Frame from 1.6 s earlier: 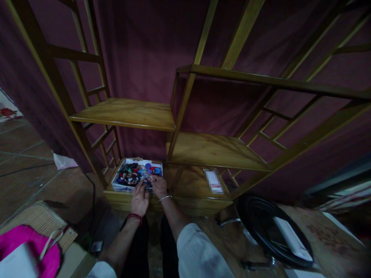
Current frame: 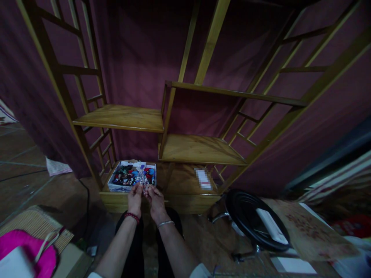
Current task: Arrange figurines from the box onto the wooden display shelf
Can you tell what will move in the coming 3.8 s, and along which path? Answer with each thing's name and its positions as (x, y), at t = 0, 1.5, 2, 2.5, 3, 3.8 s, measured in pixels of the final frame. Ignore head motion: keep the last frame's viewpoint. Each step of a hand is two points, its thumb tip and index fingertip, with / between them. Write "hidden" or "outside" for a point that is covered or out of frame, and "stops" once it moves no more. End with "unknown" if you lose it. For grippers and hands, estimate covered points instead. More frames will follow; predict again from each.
left hand: (143, 185)/(141, 184) (145, 190)/(142, 189) (143, 190)/(141, 187) (139, 191)/(139, 188) (143, 191)/(139, 185) (139, 191)/(137, 185)

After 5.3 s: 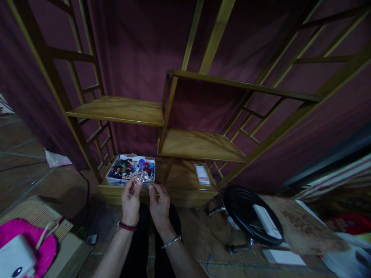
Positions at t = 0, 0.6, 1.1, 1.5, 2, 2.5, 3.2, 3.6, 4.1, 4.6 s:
clear crystal deer figurine: (144, 178) (146, 179) (146, 181) (147, 181) (149, 181) (148, 181) (148, 182) (146, 181) (149, 180) (153, 180)
left hand: (141, 182)/(139, 177) (143, 183)/(141, 177) (142, 182)/(142, 177) (142, 182)/(143, 176) (145, 182)/(141, 178) (145, 184)/(142, 181) (151, 187)/(147, 179) (148, 184)/(145, 175) (150, 187)/(148, 175) (155, 188)/(149, 177)
right hand: (151, 187)/(146, 186) (157, 184)/(156, 182) (155, 185)/(152, 184) (153, 187)/(150, 187) (155, 187)/(152, 187) (153, 190)/(151, 187) (152, 195)/(150, 190) (157, 190)/(153, 184) (156, 187)/(152, 183) (159, 187)/(155, 182)

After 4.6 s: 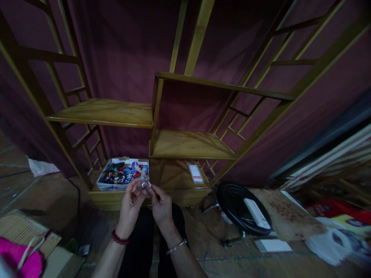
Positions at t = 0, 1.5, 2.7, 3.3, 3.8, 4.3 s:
clear crystal deer figurine: (145, 183) (166, 176) (180, 174) (186, 171) (193, 169) (210, 162)
left hand: (146, 191)/(141, 179) (167, 195)/(165, 193) (175, 180)/(174, 174) (185, 177)/(179, 170) (193, 171)/(193, 169) (207, 166)/(209, 165)
right hand: (151, 190)/(146, 185) (170, 187)/(166, 183) (182, 189)/(180, 183) (188, 186)/(185, 179) (196, 183)/(193, 176) (213, 178)/(205, 171)

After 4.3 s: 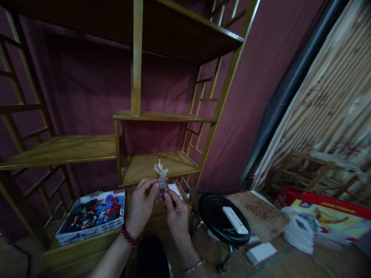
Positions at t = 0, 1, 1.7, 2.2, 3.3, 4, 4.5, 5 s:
clear crystal deer figurine: (162, 180) (194, 158) (214, 130) (220, 108) (206, 92) (200, 97) stops
left hand: (158, 184)/(161, 183) (188, 174)/(190, 170) (203, 147)/(207, 146) (211, 127)/(212, 124) (208, 101)/(207, 105) (203, 107)/(202, 108) (202, 109)/(198, 110) (199, 110)/(196, 110)
right hand: (166, 194)/(162, 189) (197, 167)/(191, 166) (216, 139)/(210, 141) (219, 118)/(215, 121) (203, 102)/(204, 103) (197, 107)/(201, 107) (194, 108)/(198, 108) (193, 111)/(198, 110)

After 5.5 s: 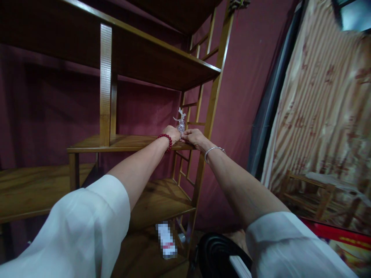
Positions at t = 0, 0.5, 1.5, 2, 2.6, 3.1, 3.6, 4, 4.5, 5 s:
left hand: (183, 136)/(180, 136) (182, 135)/(178, 135) (175, 149)/(181, 150) (165, 165)/(169, 166) (139, 209)/(146, 210) outside outside outside outside outside
right hand: (179, 137)/(182, 137) (180, 139)/(181, 138) (184, 143)/(181, 140) (170, 162)/(167, 159) (147, 207)/(143, 202) (113, 277)/(107, 271) outside outside outside outside

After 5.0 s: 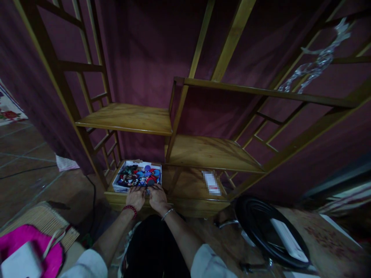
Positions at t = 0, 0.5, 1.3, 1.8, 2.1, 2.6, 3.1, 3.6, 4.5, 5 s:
left hand: (145, 191)/(146, 190) (141, 193)/(145, 191) (141, 191)/(143, 192) (139, 188)/(139, 193) (136, 186)/(134, 190) (129, 184)/(129, 185) (126, 182)/(126, 178) stops

